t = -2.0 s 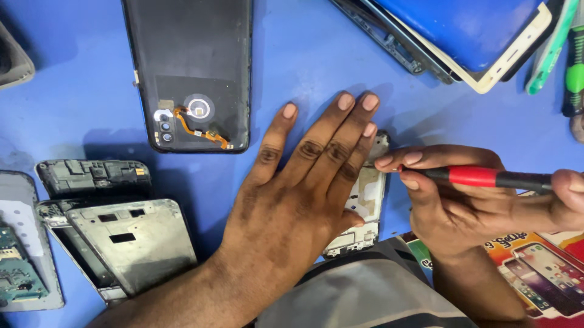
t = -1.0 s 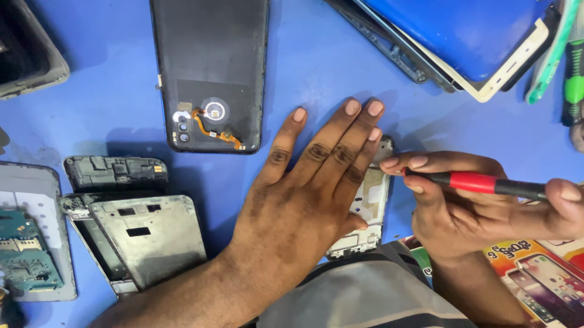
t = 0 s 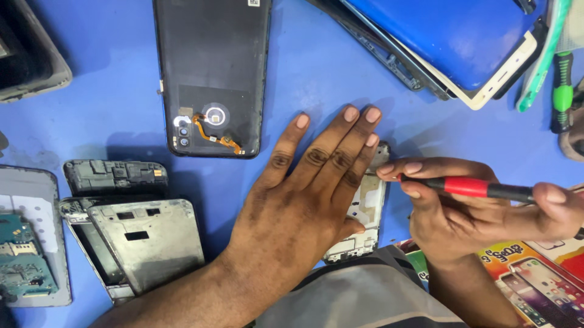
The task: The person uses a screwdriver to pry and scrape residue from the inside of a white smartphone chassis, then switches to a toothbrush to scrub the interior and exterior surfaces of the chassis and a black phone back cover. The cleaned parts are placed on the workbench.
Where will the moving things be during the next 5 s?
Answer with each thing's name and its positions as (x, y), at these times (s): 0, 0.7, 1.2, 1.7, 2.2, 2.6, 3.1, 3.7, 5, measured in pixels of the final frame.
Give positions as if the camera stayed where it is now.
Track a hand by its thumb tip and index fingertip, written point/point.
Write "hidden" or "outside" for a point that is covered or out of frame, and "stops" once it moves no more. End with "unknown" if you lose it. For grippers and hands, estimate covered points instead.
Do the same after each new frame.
red and black screwdriver: (458, 185) (460, 183) (457, 182) (460, 182) (458, 185) (452, 189) (451, 188) (456, 193) (502, 182)
white smartphone chassis: (361, 201) (361, 202) (363, 205) (362, 205) (362, 205) (362, 206) (361, 206) (363, 207) (399, 228)
left hand: (358, 238)/(370, 140) (357, 237)/(369, 138) (359, 242)/(371, 141) (360, 239)/(371, 141) (359, 239)/(371, 141) (357, 241)/(370, 142) (358, 240)/(370, 142) (359, 241)/(374, 143) (378, 226)/(423, 182)
right hand: (411, 190)/(432, 170) (407, 185)/(436, 165) (410, 185)/(447, 168) (410, 181)/(469, 175) (413, 190)/(450, 173) (409, 185)/(449, 181) (402, 185)/(439, 177) (410, 176)/(497, 183) (487, 186)/(582, 154)

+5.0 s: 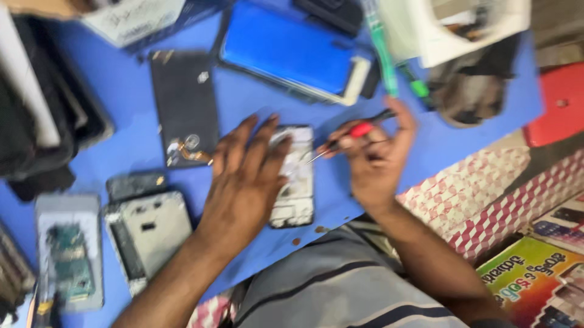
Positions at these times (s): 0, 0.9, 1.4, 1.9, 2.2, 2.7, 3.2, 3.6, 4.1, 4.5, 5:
red and black screwdriver: (354, 134) (358, 122) (327, 142) (323, 183) (309, 208) (305, 221) (292, 221) (298, 220) (291, 209) (293, 208) (286, 207)
white smartphone chassis: (292, 177) (290, 183) (273, 204) (235, 206) (250, 195) (248, 188) stops
left hand: (285, 183)/(285, 140) (286, 160)/(305, 106) (284, 242)/(297, 165) (252, 260)/(261, 171) (249, 226)/(257, 177) (251, 196)/(256, 181) (255, 190)/(252, 184) (254, 189)/(252, 183) (250, 188)/(253, 179) (249, 197)/(257, 175) (253, 201)/(261, 187)
right hand: (345, 139)/(386, 102) (351, 128)/(376, 82) (321, 144)/(345, 102) (319, 186)/(349, 148) (314, 214)/(323, 188) (308, 227)/(309, 210) (309, 237)/(291, 217) (319, 246)/(290, 226) (321, 233)/(288, 214) (315, 226)/(288, 209) (298, 227)/(284, 214)

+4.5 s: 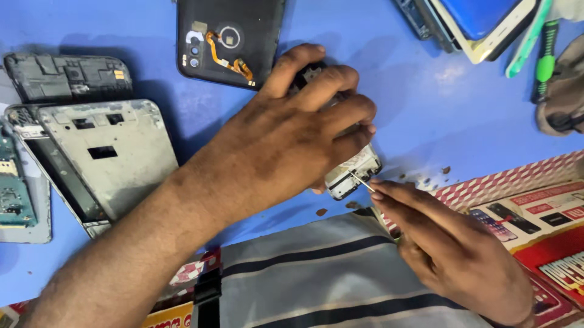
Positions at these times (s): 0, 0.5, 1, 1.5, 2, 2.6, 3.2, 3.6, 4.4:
left hand: (334, 165)/(359, 138) (342, 174)/(358, 158) (349, 173)/(383, 151) (337, 179)/(377, 153) (335, 180)/(375, 154) (334, 182)/(373, 155) (341, 178)/(378, 150) (338, 186)/(376, 154) (337, 181)/(371, 152)
right hand: (403, 229)/(379, 198) (388, 227)/(378, 206) (395, 216)/(385, 195) (388, 221)/(378, 201) (381, 225)/(373, 204) (376, 229)/(367, 210) (381, 231)/(368, 211) (377, 230)/(370, 217) (379, 226)/(371, 205)

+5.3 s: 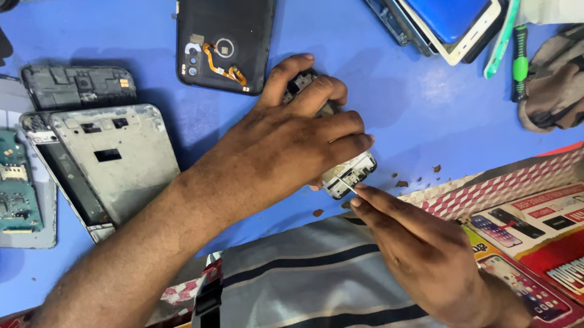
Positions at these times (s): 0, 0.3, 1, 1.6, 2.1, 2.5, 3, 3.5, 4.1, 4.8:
red and black screwdriver: (360, 196) (360, 197) (396, 193) (515, 211) (471, 179) (467, 194) (422, 178) (422, 182) (427, 183) (426, 180)
white smartphone chassis: (328, 138) (328, 138) (325, 140) (347, 135) (345, 140) (345, 139) (344, 145) stops
left hand: (328, 179)/(362, 148) (324, 179)/(364, 149) (323, 182)/(367, 146) (335, 179)/(367, 125) (332, 175)/(389, 106) (328, 161)/(385, 99) (339, 179)/(370, 81) (328, 172)/(350, 106) (331, 175)/(356, 102) (333, 174)/(353, 102)
right hand: (368, 219)/(358, 205) (367, 224)/(356, 210) (389, 202)/(388, 191) outside/(531, 186) (558, 239)/(505, 198) (515, 200)/(449, 179) (391, 169)/(403, 152) (397, 167)/(396, 159) (405, 161)/(407, 154) (404, 164)/(403, 159)

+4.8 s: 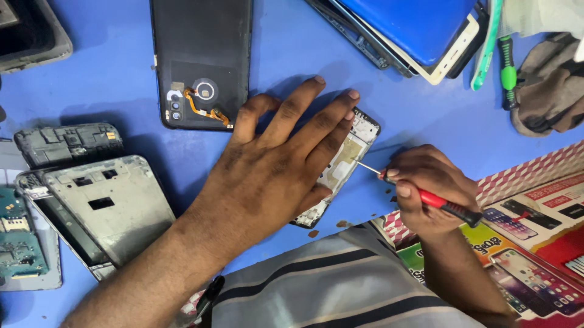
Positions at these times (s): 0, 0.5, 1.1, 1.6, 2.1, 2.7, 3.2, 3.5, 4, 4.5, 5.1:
red and black screwdriver: (422, 193) (425, 188) (424, 191) (414, 198) (421, 195) (419, 194) (409, 203) (422, 197) (401, 206) (393, 198) (386, 198)
white smartphone chassis: (333, 166) (332, 167) (331, 169) (332, 169) (332, 170) (334, 172) (333, 172) (334, 170) (325, 177) stops
left hand: (328, 192)/(341, 124) (326, 191)/(340, 124) (324, 194)/(337, 128) (328, 195)/(341, 123) (326, 199)/(338, 125) (327, 197)/(340, 125) (326, 198)/(338, 125) (328, 203)/(337, 121) (334, 203)/(324, 105) (323, 206)/(332, 122) (323, 203)/(334, 117)
right hand: (398, 178)/(398, 172) (401, 175)/(398, 171) (404, 177)/(400, 170) (389, 186)/(390, 179) (398, 174)/(395, 173) (398, 174)/(394, 172) (382, 193)/(385, 184) (394, 188)/(400, 173) (370, 192)/(376, 182) (363, 179)/(369, 171) (355, 183)/(360, 172)

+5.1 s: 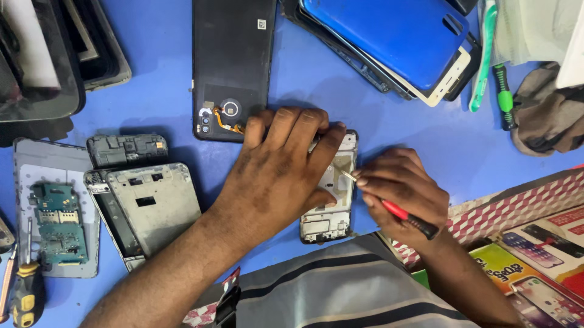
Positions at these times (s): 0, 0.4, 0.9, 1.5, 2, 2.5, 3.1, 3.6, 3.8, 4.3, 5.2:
red and black screwdriver: (387, 204) (384, 208) (393, 201) (395, 202) (391, 208) (399, 203) (400, 208) (458, 198) (461, 198) (456, 180) (426, 157)
white smartphone chassis: (329, 186) (330, 187) (333, 189) (332, 189) (333, 189) (333, 190) (340, 193) (351, 205) (336, 202) (361, 201) (371, 191)
left hand: (329, 208)/(339, 130) (330, 208)/(338, 133) (331, 210)/(339, 132) (332, 209)/(340, 132) (333, 208)/(342, 131) (331, 210)/(342, 132) (334, 208)/(348, 134) (343, 205)/(351, 142) (333, 201)/(322, 139) (336, 195)/(317, 150) (349, 197)/(313, 172)
right hand: (358, 190)/(363, 180) (357, 195)/(363, 187) (366, 189)/(370, 179) (368, 188)/(371, 178) (362, 197)/(365, 188) (371, 191)/(371, 184) (371, 199)/(374, 195) (425, 199)/(446, 179) (433, 202)/(454, 178) (429, 183)/(442, 162) (409, 154)/(412, 132)

